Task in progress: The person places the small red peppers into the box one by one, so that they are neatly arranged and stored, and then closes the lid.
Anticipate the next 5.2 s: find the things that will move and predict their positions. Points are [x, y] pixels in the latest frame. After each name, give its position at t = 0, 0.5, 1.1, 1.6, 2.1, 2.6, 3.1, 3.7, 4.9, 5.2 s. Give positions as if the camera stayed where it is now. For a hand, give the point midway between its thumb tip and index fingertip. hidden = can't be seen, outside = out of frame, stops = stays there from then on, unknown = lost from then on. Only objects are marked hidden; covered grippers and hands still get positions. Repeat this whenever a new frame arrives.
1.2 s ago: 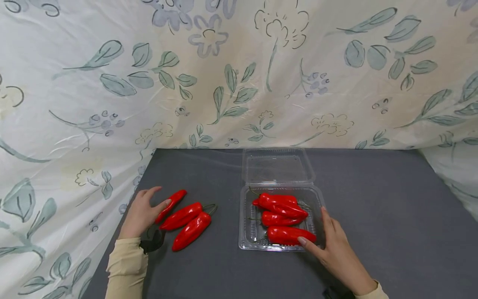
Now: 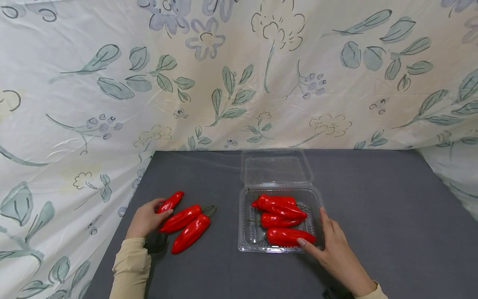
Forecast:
small red pepper: [167, 205] [165, 202] [165, 199] [166, 199] [183, 192] [225, 194] [258, 202] [285, 225] [291, 237] [291, 237]
left hand: [169, 208] [168, 205] [168, 201] [168, 201] [185, 194] [227, 197] [260, 206] [290, 226] [297, 240] [298, 239]
right hand: [312, 226] [312, 226] [312, 226] [312, 226] [313, 225] [313, 226] [313, 226] [318, 223] stops

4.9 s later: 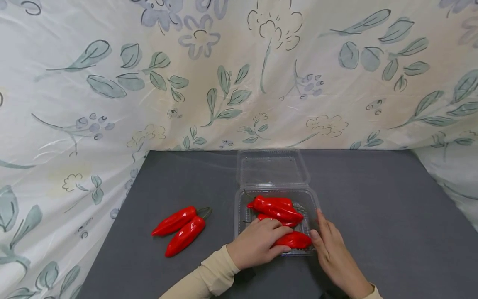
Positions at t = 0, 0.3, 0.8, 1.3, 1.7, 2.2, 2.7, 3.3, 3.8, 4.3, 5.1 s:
small red pepper: [176, 221] [176, 221] [176, 221] [176, 221] [176, 221] [176, 221] [176, 221] [181, 217] [180, 217] [180, 216] [186, 201]
left hand: [294, 243] [294, 241] [294, 241] [279, 224] [229, 188] [182, 180] [184, 196] [188, 213] [187, 216] [188, 215] [194, 197]

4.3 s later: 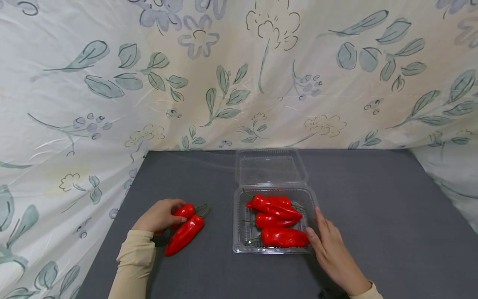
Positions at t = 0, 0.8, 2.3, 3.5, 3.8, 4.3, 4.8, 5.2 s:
small red pepper: [179, 215] [185, 199] [248, 197] [277, 220] [276, 221] [275, 219] stops
left hand: [187, 214] [193, 196] [253, 201] [284, 219] [284, 222] [281, 218] [263, 204] [227, 202]

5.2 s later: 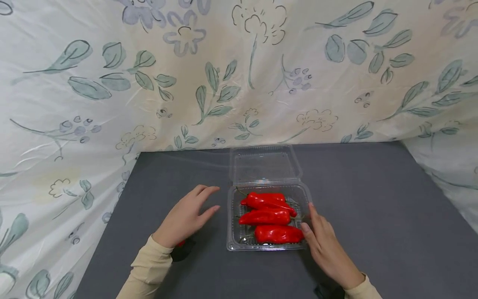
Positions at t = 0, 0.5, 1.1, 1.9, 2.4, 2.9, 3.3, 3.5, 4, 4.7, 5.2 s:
small red pepper: [179, 236] [179, 236] [179, 236] [183, 233] [183, 232] [183, 231] [182, 223] [186, 216] [207, 200] [234, 182] [250, 168]
left hand: [221, 200] [194, 211] [175, 227] [187, 233] [187, 234] [186, 232] [186, 225] [189, 218] [210, 202] [236, 184] [252, 173]

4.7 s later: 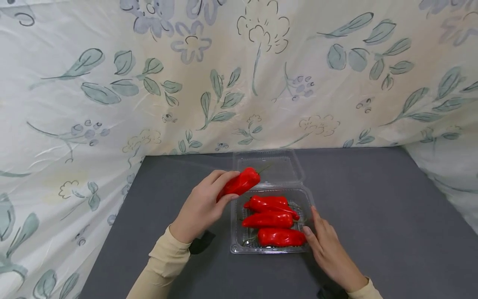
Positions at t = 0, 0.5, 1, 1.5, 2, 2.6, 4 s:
small red pepper: [238, 184] [255, 172] [264, 178] [272, 188] [274, 198] [276, 198] [270, 194]
left hand: [240, 187] [256, 177] [265, 180] [275, 189] [278, 196] [280, 197] [221, 158]

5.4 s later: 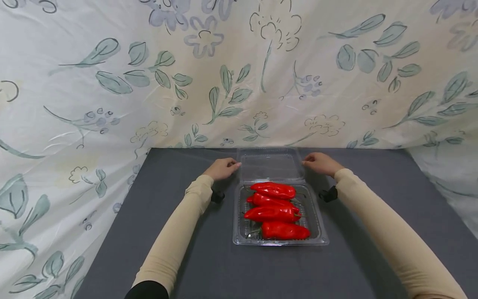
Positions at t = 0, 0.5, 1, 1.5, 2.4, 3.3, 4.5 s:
clear plastic hinged box lid: [271, 164] [271, 164] [270, 162] [271, 153] [275, 150] [282, 169] [282, 201]
left hand: [241, 165] [241, 165] [241, 164] [239, 157] [237, 144] [236, 179] [240, 233]
right hand: [306, 162] [303, 162] [303, 160] [306, 153] [318, 147] [335, 174] [338, 223]

